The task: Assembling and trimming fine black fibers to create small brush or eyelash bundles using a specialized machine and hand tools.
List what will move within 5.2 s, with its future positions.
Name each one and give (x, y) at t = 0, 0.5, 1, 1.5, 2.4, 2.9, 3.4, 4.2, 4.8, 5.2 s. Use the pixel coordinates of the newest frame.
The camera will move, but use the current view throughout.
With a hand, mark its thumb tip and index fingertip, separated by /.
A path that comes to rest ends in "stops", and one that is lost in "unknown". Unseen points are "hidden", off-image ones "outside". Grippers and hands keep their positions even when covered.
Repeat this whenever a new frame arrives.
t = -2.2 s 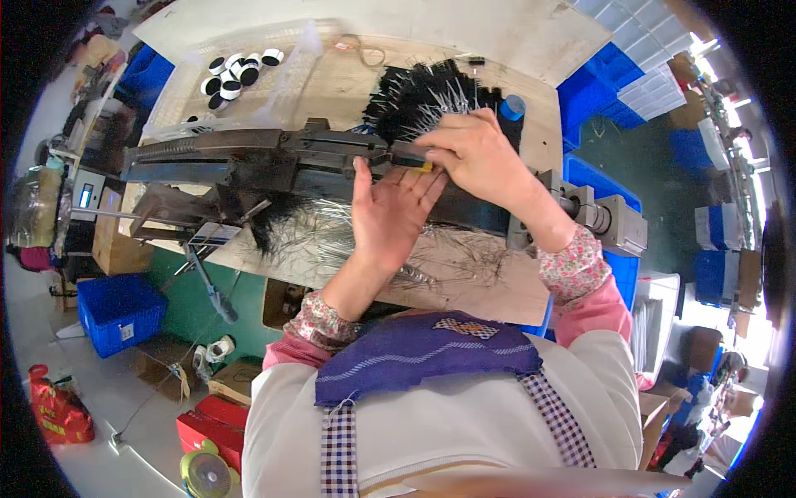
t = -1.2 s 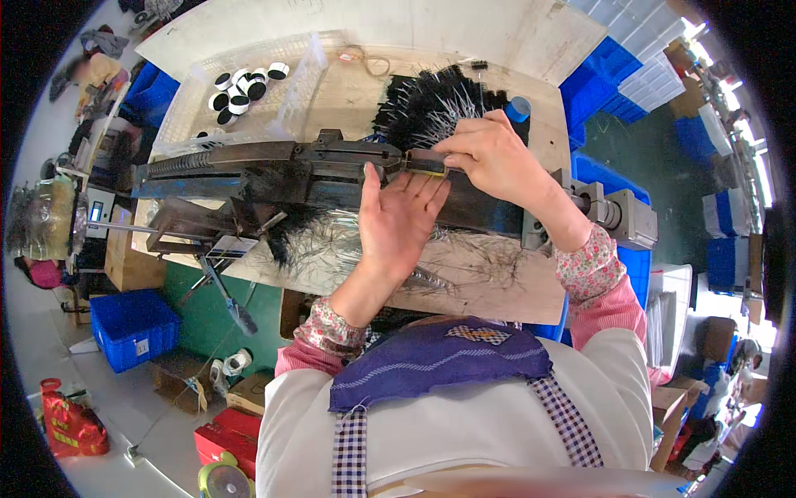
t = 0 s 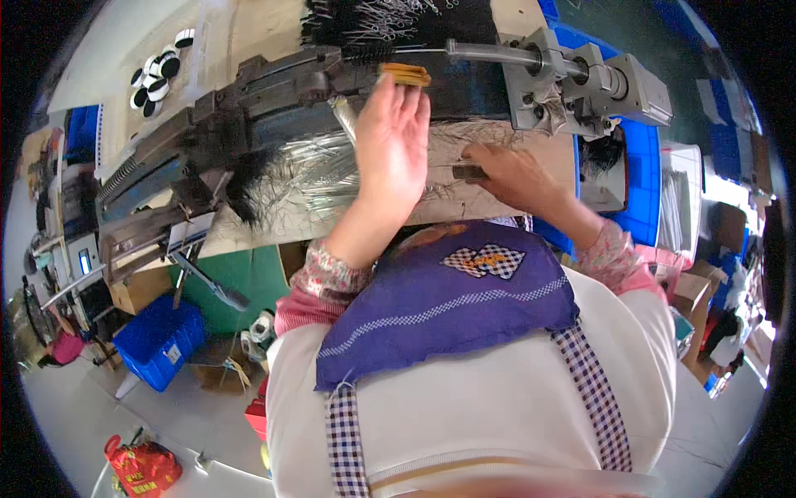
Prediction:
flat grey metal plate: (469, 172) (515, 159) (522, 127) (431, 53) (456, 17) outside (394, 31) hidden hidden hidden
pale cylindrical clamp handle: (345, 118) (345, 118) (345, 118) (361, 122) (252, 152) (252, 152) (250, 151) (247, 149) (336, 134) (336, 134)
blue-grey handled cutter lever: (231, 298) (198, 286) (229, 298) (229, 298) (229, 298) (229, 298) (229, 298) (229, 298) (229, 298) (226, 269)
thin folded wire brush stem: hidden hidden hidden hidden (419, 90) (440, 82) (357, 37) (342, 57) (369, 57) (369, 57)
left hand: (378, 82)/(394, 77) (218, 276)/(177, 284) (362, 210)/(300, 146) (384, 137)/(401, 136) (422, 106)/(427, 116) (426, 94)/(413, 100) (326, 53)/(328, 48) (222, 116)/(271, 110) (259, 212)/(256, 212) (252, 242)/(228, 243)
right hand: (476, 177)/(473, 155) (490, 172)/(500, 154) (493, 129)/(493, 115) (455, 53)/(435, 39) (422, 3)/outside (446, 28)/(441, 9) (384, 53)/(379, 36) (349, 62)/(341, 53) (437, 139)/(409, 130) (436, 78)/(421, 60)

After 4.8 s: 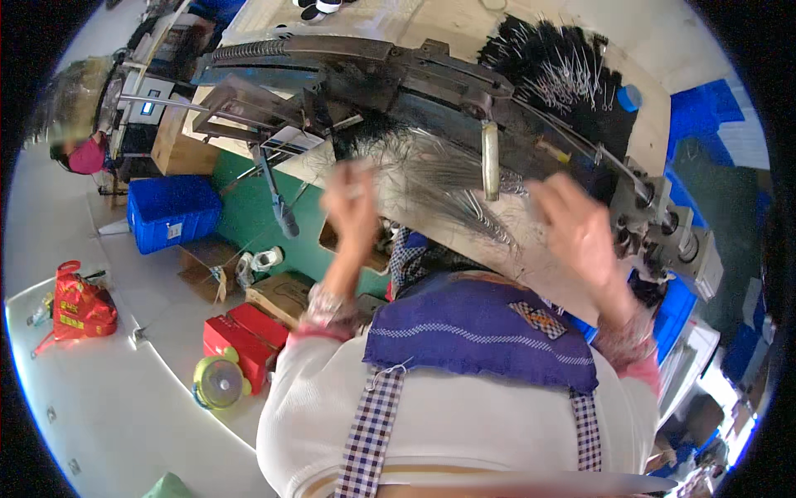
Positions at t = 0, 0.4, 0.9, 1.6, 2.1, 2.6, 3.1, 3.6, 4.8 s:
yellow U-shaped trough: (553, 152) (553, 146) (530, 163) (578, 148) (624, 136) (561, 119) (558, 119) (560, 136) (536, 101)
flat grey metal plate: hidden hidden hidden hidden (630, 113) (566, 92) (570, 88) (569, 109) (526, 127)
blue-grey handled cutter lever: (286, 219) (302, 192) (307, 204) stops
small tuft of black fibers: hidden hidden (359, 133) (578, 140) (530, 103) (538, 98) (539, 102) (540, 110) hidden
left hand: (366, 166)/(362, 164) (341, 185)/(318, 171) (342, 124)/(358, 128) (583, 144)/(579, 165) (537, 110)/(543, 127) (540, 111)/(549, 130) (539, 111)/(548, 131) (541, 117)/(549, 138) (484, 98)/(551, 113)
right hand: (547, 209)/(532, 188) (564, 158)/(563, 136) (543, 166)/(547, 152) (549, 187)/(551, 179) (639, 136)/(636, 120) (561, 106)/(553, 92) (564, 110)/(554, 101) (559, 124)/(551, 116) (553, 145)/(539, 111)

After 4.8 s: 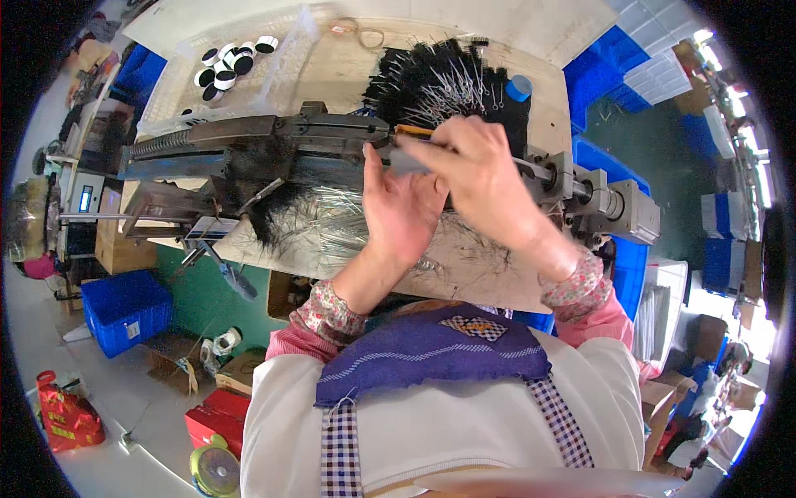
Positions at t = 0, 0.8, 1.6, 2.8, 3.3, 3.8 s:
yellow U-shaped trough: (414, 132) (416, 140) (407, 128) (439, 166) (456, 179) (456, 179)
flat grey metal plate: (408, 161) (425, 135) (409, 137) (465, 256) (474, 243) (484, 228)
bunch of silver wires: (350, 216) (350, 216) (350, 216) (350, 216) (374, 223) (451, 239)
left hand: (366, 145)/(432, 138) (374, 141)/(429, 143) (365, 142)/(425, 137) (449, 175)/(455, 169) (410, 279)/(421, 263) (397, 263)/(412, 249)
right hand: (439, 168)/(415, 142) (456, 140)/(452, 138) (435, 140)/(431, 132) (470, 258)/(466, 240) (402, 222)/(391, 204) (470, 241)/(478, 225)

